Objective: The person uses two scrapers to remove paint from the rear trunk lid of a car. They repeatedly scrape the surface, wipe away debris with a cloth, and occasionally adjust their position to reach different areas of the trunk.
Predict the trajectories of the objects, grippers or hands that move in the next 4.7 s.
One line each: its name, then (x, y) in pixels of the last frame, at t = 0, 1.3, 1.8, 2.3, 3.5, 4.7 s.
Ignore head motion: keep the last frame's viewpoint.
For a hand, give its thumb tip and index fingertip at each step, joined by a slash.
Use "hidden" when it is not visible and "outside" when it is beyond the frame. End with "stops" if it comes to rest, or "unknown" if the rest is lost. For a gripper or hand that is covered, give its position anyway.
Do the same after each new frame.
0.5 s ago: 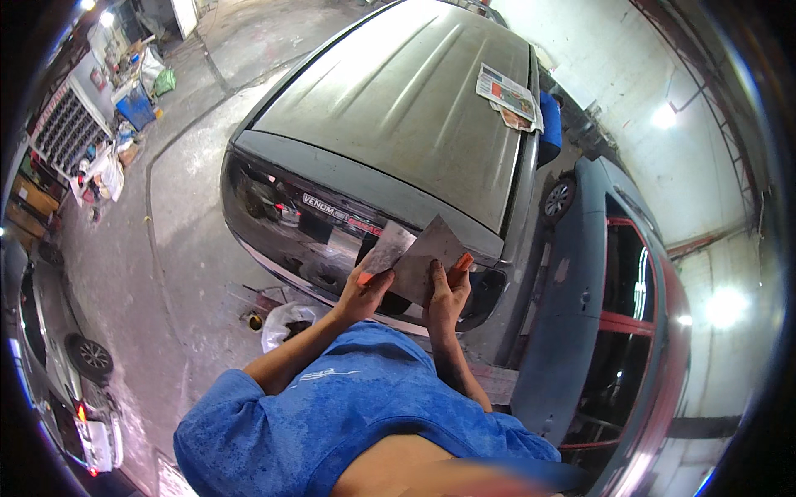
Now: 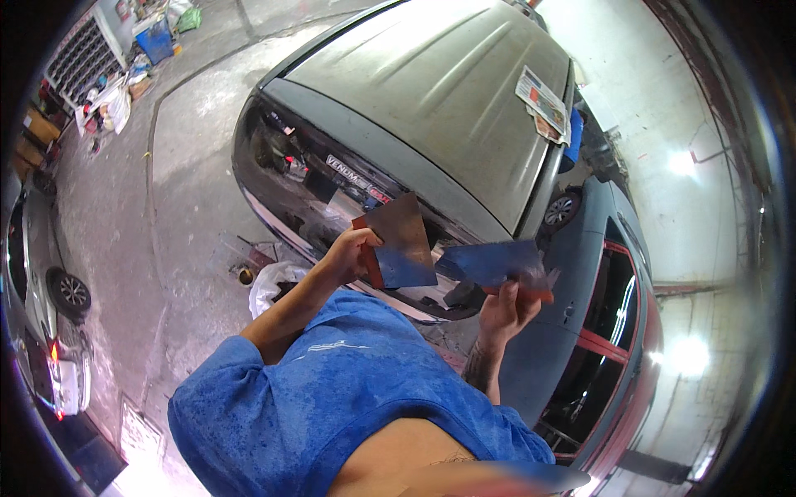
wide metal scraper with orange handle: (498, 267) (334, 312) (340, 309) (324, 322) (304, 333) (278, 342)
metal scraper with orange handle: (396, 242) (297, 417) (291, 379) (296, 338) (326, 352) hidden
left hand: (372, 240)/(386, 234) (280, 405)/(282, 407) (292, 384)/(294, 387) (304, 351)/(302, 341) (297, 350)/(299, 346) (269, 352)/(279, 350)
right hand: (509, 282)/(507, 269) (334, 306)/(333, 308) (343, 299)/(340, 301) (330, 312)/(326, 303) (314, 331)/(316, 333) (405, 315)/(409, 317)

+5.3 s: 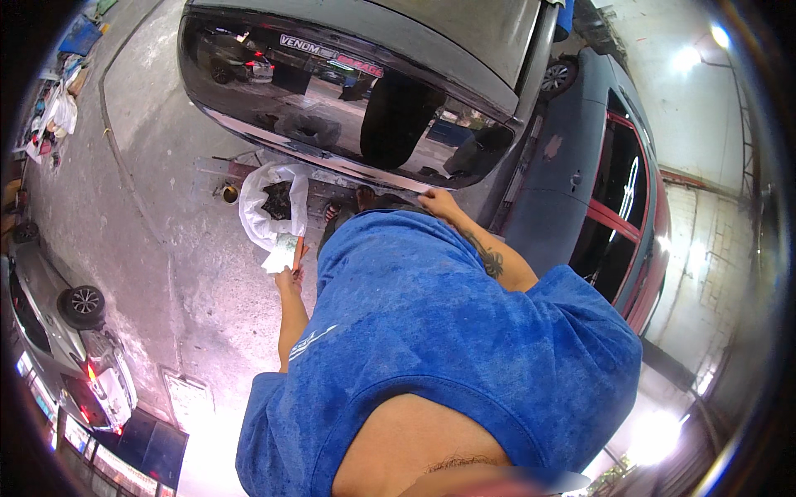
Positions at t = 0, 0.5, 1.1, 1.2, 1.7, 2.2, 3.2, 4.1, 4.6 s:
wide metal scraper with orange handle: (284, 253) (276, 253) (253, 261) (253, 262) (260, 269) (280, 210) (427, 150) (290, 133) (235, 201)
left hand: (284, 265)/(282, 263) (277, 264)/(278, 261) (255, 274)/(252, 273) (253, 275)/(251, 274) (262, 281)/(258, 278) (275, 229)/(272, 229) (403, 153)/(403, 150) (280, 137)/(277, 138) (228, 204)/(224, 202)
right hand: (418, 199)/(423, 199) (431, 199)/(434, 204) (506, 122)/(512, 116) (505, 121)/(511, 114) (494, 127)/(495, 128) (437, 225)/(443, 228) (435, 163)/(425, 159) (480, 121)/(501, 112) (481, 119)/(499, 111)

